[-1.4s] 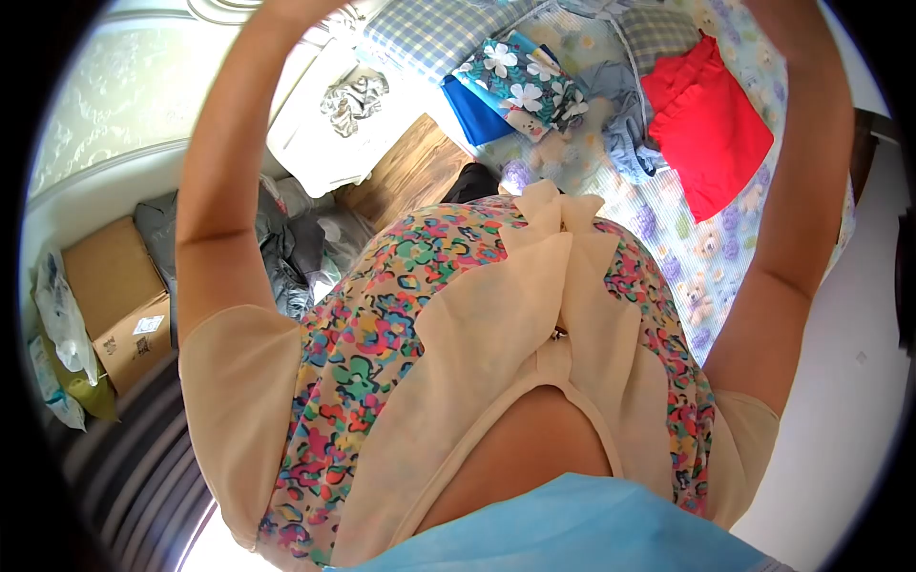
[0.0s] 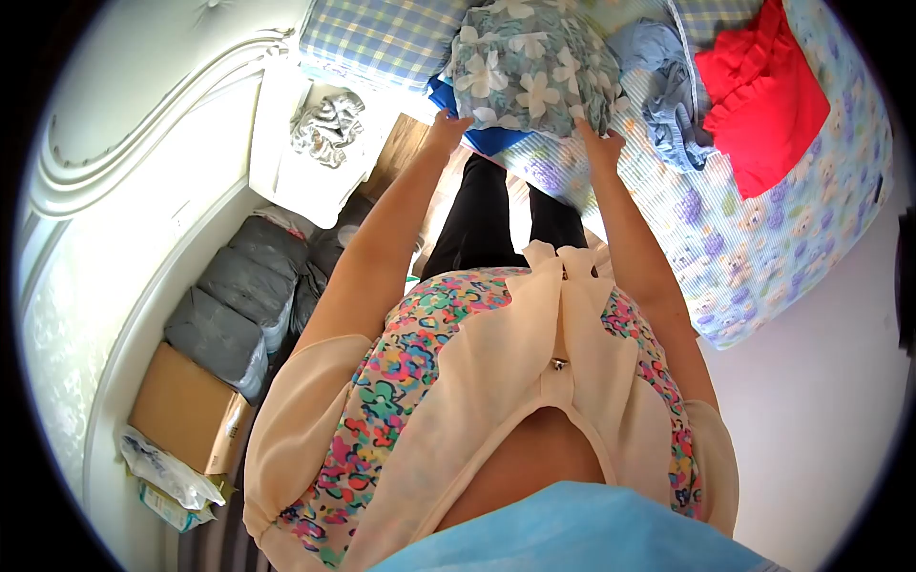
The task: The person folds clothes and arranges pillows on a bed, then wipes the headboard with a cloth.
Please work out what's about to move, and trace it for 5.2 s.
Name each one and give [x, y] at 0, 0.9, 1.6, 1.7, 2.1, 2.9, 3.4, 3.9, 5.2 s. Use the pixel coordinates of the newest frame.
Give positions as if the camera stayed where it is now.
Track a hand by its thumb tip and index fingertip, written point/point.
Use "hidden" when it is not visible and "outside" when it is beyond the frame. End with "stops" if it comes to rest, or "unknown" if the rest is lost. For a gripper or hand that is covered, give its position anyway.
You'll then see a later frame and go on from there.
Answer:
gray-blue garment with white flowers: [527, 71] [513, 93] [492, 72] [484, 72] [495, 96] [515, 92] [513, 95] outside outside
stack of folded blue and teal floral clothes: [484, 134] [484, 134] [484, 134] [484, 134] [484, 134] [511, 22] [627, 36] outside outside
left hand: [474, 116]/[453, 108] [400, 142]/[414, 140] [430, 90]/[428, 85] [439, 109]/[435, 104] [464, 102]/[468, 101] [487, 94]/[454, 41] [482, 80]/[481, 59] outside outside
right hand: [583, 119]/[607, 129] [574, 161]/[567, 156] [538, 80]/[559, 55] [523, 68]/[548, 34] [509, 99]/[513, 73] [523, 119]/[536, 115] [559, 95]/[539, 84] outside outside

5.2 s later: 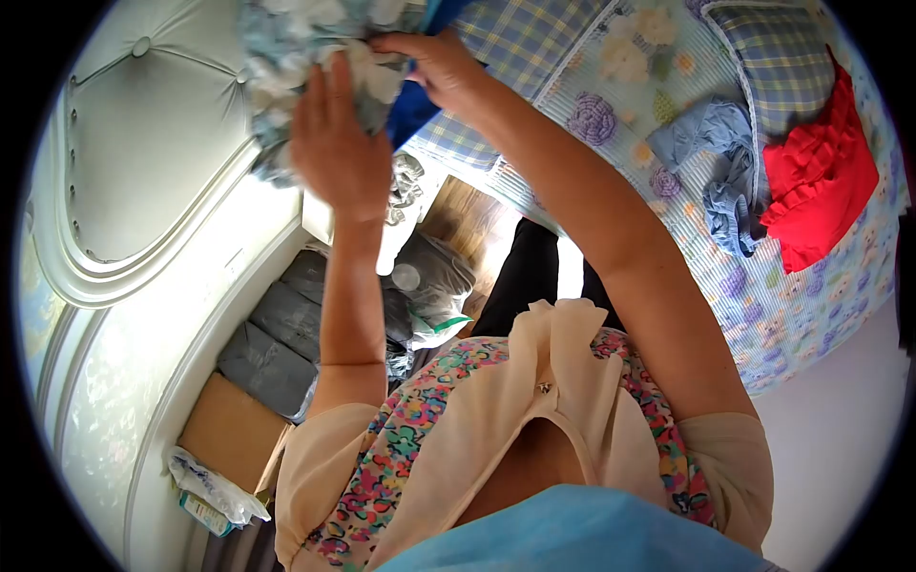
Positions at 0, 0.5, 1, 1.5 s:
gray-blue garment with white flowers: [318, 69] [367, 86] [399, 99] [427, 77]
stack of folded blue and teal floral clothes: [412, 97] [434, 104] [488, 31] [513, 30]
left hand: [366, 114]/[347, 57] [507, 141]/[509, 122] [407, 114]/[391, 94] [360, 118]/[360, 118]
right hand: [380, 48]/[379, 34] [412, 36]/[413, 27] [453, 55]/[449, 46] [472, 73]/[492, 62]

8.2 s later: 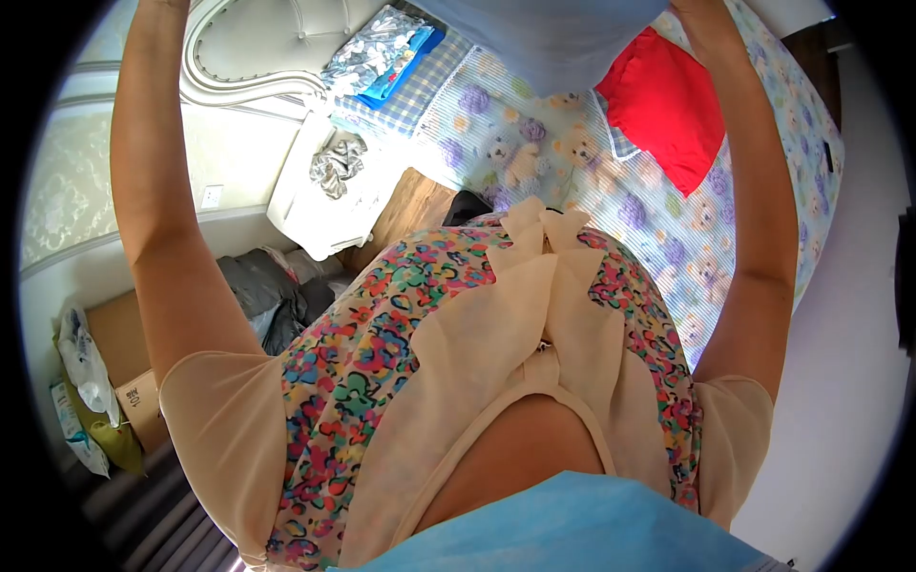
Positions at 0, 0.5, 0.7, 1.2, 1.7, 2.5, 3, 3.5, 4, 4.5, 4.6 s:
light blue pants: [551, 36] [485, 11] [459, 4] outside [503, 138] [512, 139] [519, 116] [533, 93] [523, 127] [519, 140] [518, 142]

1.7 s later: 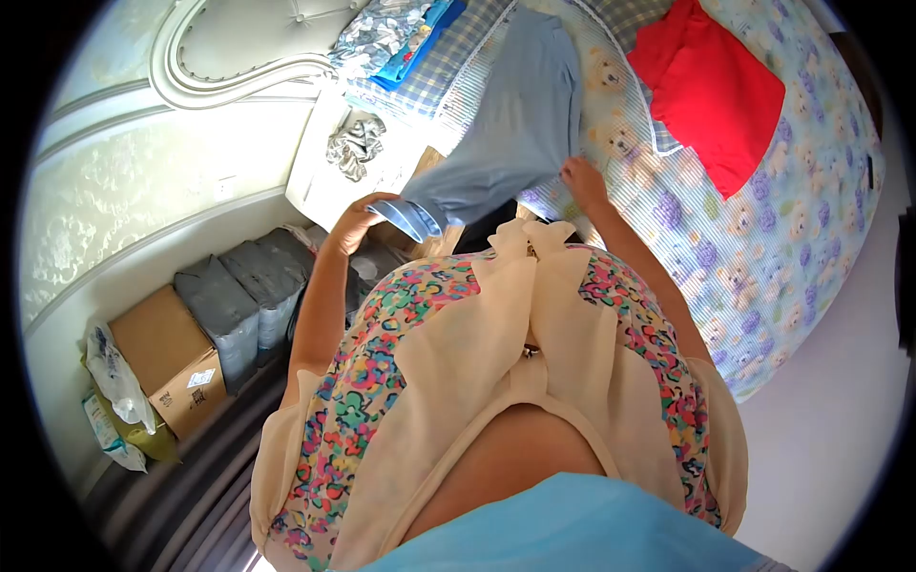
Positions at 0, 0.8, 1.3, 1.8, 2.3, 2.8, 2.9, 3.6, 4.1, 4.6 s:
light blue pants: [515, 129] [525, 136] [532, 119] [542, 101] [538, 122] [537, 134] [536, 135] [523, 21] [523, 139] [524, 86]
left hand: [388, 216]/[396, 202] [441, 236]/[455, 222] [457, 238]/[471, 227] [482, 159]/[499, 153] [488, 113]/[479, 109] [483, 147]/[473, 150] [489, 155]/[478, 162] [426, 40]/[434, 37] [473, 189]/[474, 197] [461, 84]/[456, 92]
right hand: [567, 178]/[569, 173] [564, 156]/[562, 151] [554, 86]/[551, 65] [558, 162]/[553, 173] [583, 164]/[587, 170] [587, 181]/[600, 188] [581, 181]/[587, 191] [621, 46]/[634, 42] [579, 203]/[582, 209] [573, 104]/[576, 117]

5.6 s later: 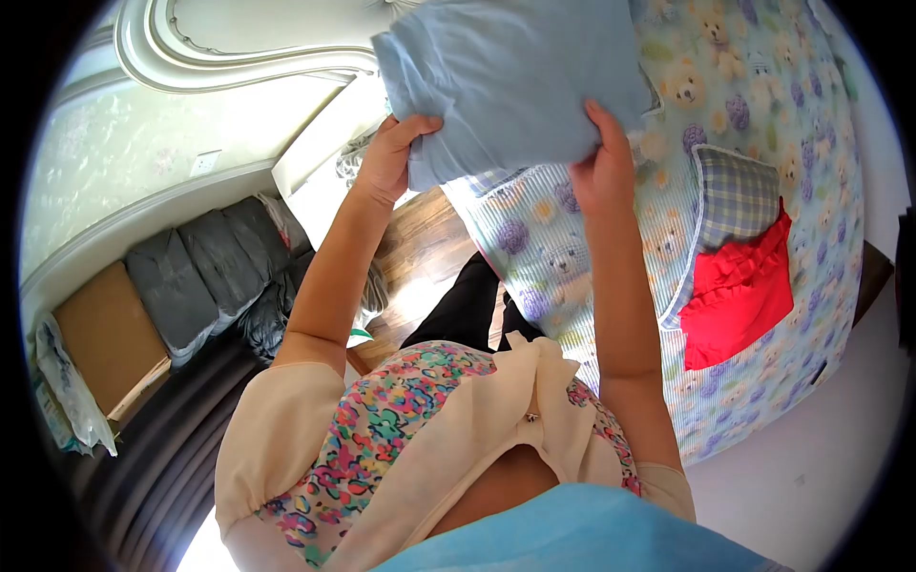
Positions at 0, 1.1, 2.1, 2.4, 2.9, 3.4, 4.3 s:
light blue pants: [508, 86] [527, 105] stops
red ruffled garment: [739, 293] [739, 293] [739, 390] [740, 382] stops
plaid pillow: [734, 200] [734, 200] [734, 200] [723, 275] [652, 303] [647, 276] [750, 125]
left hand: [436, 121]/[448, 108] [552, 239]/[562, 211] [551, 316]/[546, 302] [577, 335]/[572, 323] [635, 336]/[621, 314] [614, 295]/[615, 279] [592, 135]/[581, 89]
right hand: [600, 106]/[591, 91] [723, 292]/[741, 321] [706, 375]/[715, 381] [715, 319]/[704, 306] [592, 384]/[585, 374] [666, 335]/[646, 322] [791, 186]/[779, 167]

